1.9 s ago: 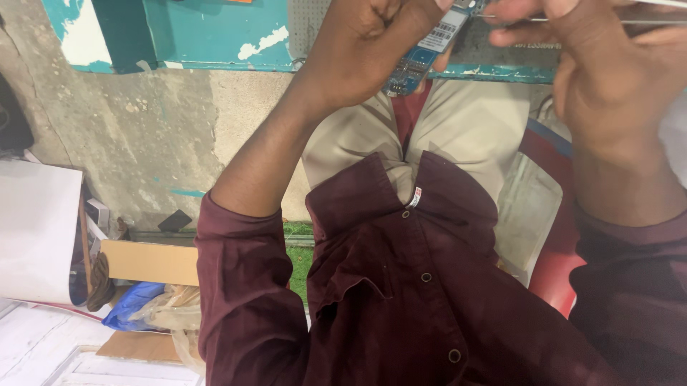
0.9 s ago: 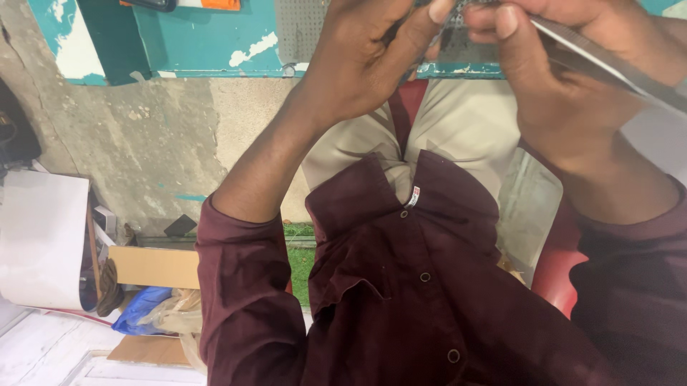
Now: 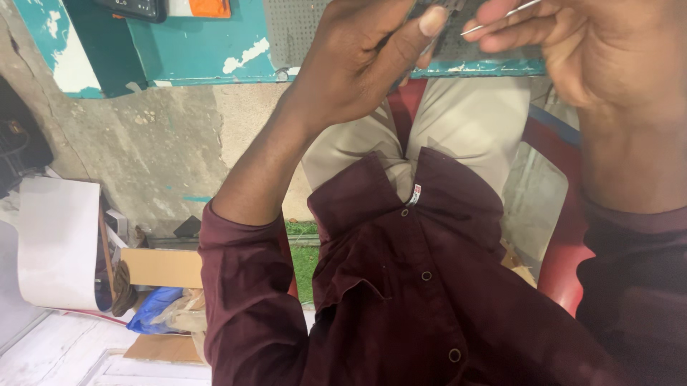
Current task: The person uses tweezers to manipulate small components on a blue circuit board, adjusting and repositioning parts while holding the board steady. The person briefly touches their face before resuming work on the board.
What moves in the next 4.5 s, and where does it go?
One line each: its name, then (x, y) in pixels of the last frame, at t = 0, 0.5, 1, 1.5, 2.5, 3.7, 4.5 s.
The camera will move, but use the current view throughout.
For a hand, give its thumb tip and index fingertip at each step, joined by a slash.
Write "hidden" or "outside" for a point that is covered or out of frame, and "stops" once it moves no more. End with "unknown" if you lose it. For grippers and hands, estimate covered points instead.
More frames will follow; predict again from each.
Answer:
blue circuit board: (434, 39) (426, 44) (404, 36) (404, 38) (405, 43) (410, 40) (428, 78)
metal tweezers: (517, 11) (505, 12) (517, 17) (585, 34) (536, 97) (577, 72) (477, 39)
left hand: (437, 20)/(421, 48) (429, 20)/(420, 41) outside/(420, 26) outside/(424, 33) (382, 1)/(403, 35) outside/(420, 44) (450, 37)/(445, 63)
right hand: outside/(533, 5) outside/(527, 7) (556, 0)/(523, 15) (526, 24)/(517, 12) (478, 47)/(485, 36) (487, 45)/(487, 31) (500, 18)/(492, 29)

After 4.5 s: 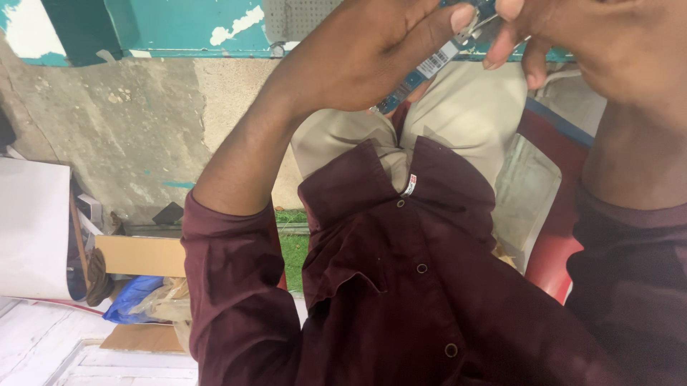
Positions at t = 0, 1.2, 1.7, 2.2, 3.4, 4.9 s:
blue circuit board: (432, 62) (431, 59) (407, 10) (403, 11) (431, 15) (437, 11)
metal tweezers: (485, 21) (514, 34) (599, 43) (592, 83) outside outside
left hand: (459, 17)/(449, 46) (442, 14)/(439, 49) outside/(412, 24) outside outside outside
right hand: outside/(501, 12) (520, 4)/(499, 11) (510, 39)/(518, 13) (488, 39)/(508, 19) outside outside

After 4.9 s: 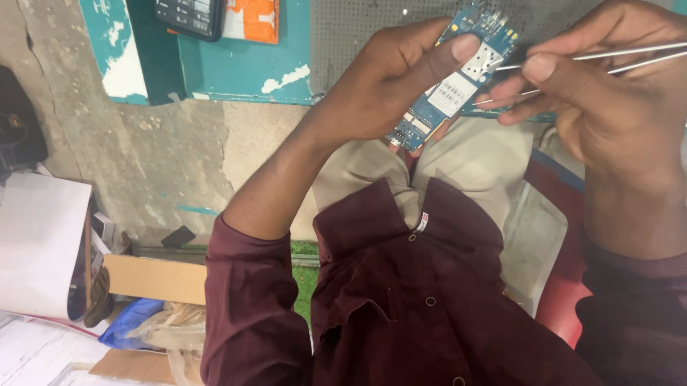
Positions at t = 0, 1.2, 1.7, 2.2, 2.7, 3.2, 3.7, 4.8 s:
blue circuit board: (451, 86) (416, 86) (431, 86) (447, 83) (446, 89) (448, 92) (447, 92) (441, 89)
metal tweezers: (606, 62) (576, 77) (582, 101) (595, 100) (589, 109) (589, 115) (590, 113) (588, 82)
left hand: (463, 43)/(483, 65) (417, 57)/(441, 56) (429, 75)/(453, 60) (436, 100)/(468, 70) (429, 105)/(465, 81) (429, 107)/(464, 82) (428, 104)/(466, 88) (432, 85)/(457, 83)
right hand: (545, 49)/(545, 61) (515, 67)/(514, 62) (524, 86)/(548, 65) (539, 87)/(556, 68) (541, 105)/(561, 78) (534, 110)/(553, 84) (536, 107)/(556, 82) (542, 72)/(545, 63)

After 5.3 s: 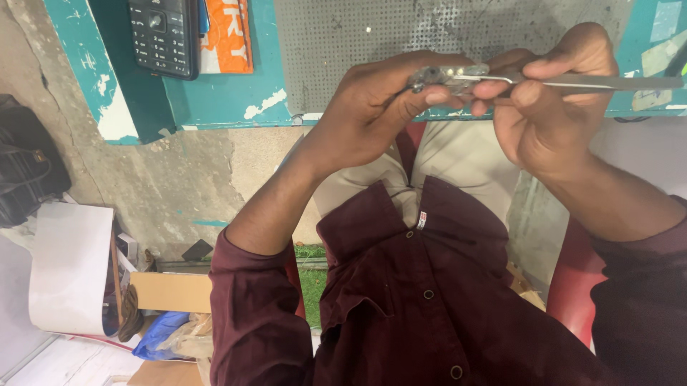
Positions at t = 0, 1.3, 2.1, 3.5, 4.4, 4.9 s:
blue circuit board: (445, 79) (447, 84) (451, 90) (414, 90) (422, 115) (420, 122)
metal tweezers: (574, 84) (579, 58) (587, 65) (572, 110) (586, 130) (572, 94)
left hand: (440, 96)/(458, 71) (441, 99)/(465, 77) (443, 101)/(471, 80) (416, 41)/(457, 21) (438, 72)/(483, 55) (442, 86)/(479, 74)
right hand: (532, 84)/(540, 69) (535, 69)/(530, 67) (544, 70)/(542, 69) (535, 120)/(532, 79) (508, 122)/(520, 108) (518, 112)/(529, 94)

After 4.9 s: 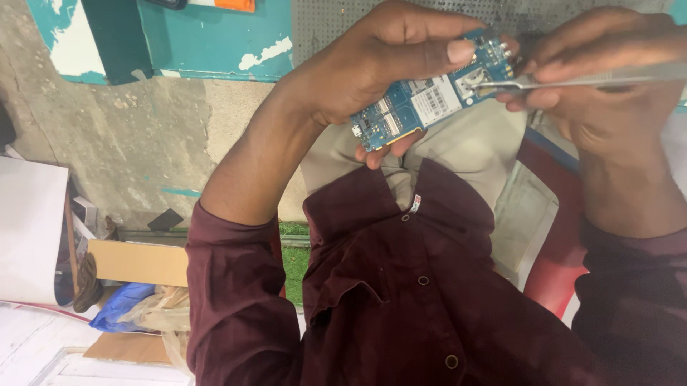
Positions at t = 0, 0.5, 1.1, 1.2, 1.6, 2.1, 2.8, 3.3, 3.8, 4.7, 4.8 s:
blue circuit board: (429, 94) (429, 89) (434, 81) (436, 83) (436, 82) (436, 86) (434, 81) (436, 73) (438, 71) (448, 80) (449, 80)
metal tweezers: (590, 78) (590, 66) (593, 77) (595, 92) (598, 116) (598, 123) (592, 150) (583, 147) (608, 139) (616, 111) (616, 113)
left hand: (461, 54)/(499, 46) (459, 42)/(497, 38) (461, 27)/(494, 43) (463, 30)/(497, 43) (461, 31)/(504, 34) (465, 36)/(503, 45) (457, 28)/(499, 36) (457, 15)/(499, 29) (456, 12)/(508, 22) (475, 51)/(512, 0) (477, 54)/outside
right hand: (530, 92)/(545, 74) (542, 79)/(551, 60) (538, 77)/(552, 65) (539, 92)/(554, 80) (545, 105)/(569, 90) (532, 109)/(553, 101) (519, 115)/(539, 99) (506, 103)/(532, 98) (539, 115)/(576, 96) (572, 107)/(601, 68) (570, 110)/(596, 70)

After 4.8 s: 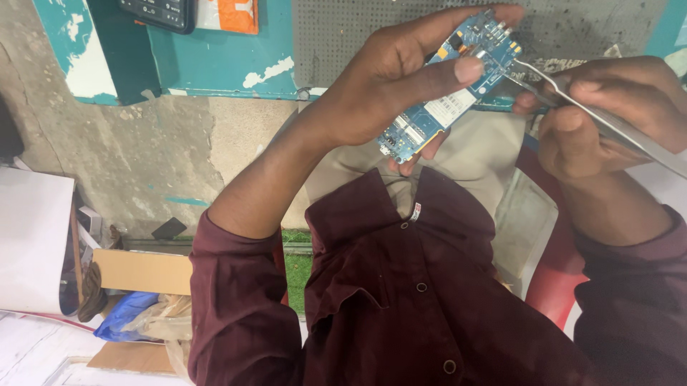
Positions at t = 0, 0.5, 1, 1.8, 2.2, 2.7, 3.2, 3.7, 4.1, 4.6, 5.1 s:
blue circuit board: (447, 94) (455, 88) (465, 76) (453, 61) (450, 59) (451, 59) (447, 63) (447, 59) (445, 68) (447, 68) (456, 54)
metal tweezers: (610, 124) (613, 102) (609, 100) (615, 92) (614, 92) (612, 89) (609, 88) (611, 85) (610, 86) (605, 86) (604, 85)
left hand: (472, 70)/(504, 17) (448, 53)/(487, 23) (448, 63)/(479, 65) (422, 33)/(468, 64) (427, 36)/(470, 64) (445, 45)/(466, 66) (452, 56)/(468, 62) (454, 54)/(471, 54) (462, 69)/(459, 80) (463, 72)/(465, 85) (442, 32)/(476, 29)
right hand: (565, 122)/(589, 82) (593, 106)/(599, 73) (595, 100)/(597, 72) (607, 93)/(606, 65) (607, 89)/(607, 64) (607, 85)/(607, 61) (604, 87)/(604, 63) (601, 84)/(599, 59) (598, 88)/(594, 62) (598, 87)/(594, 61) (590, 85)/(591, 59)

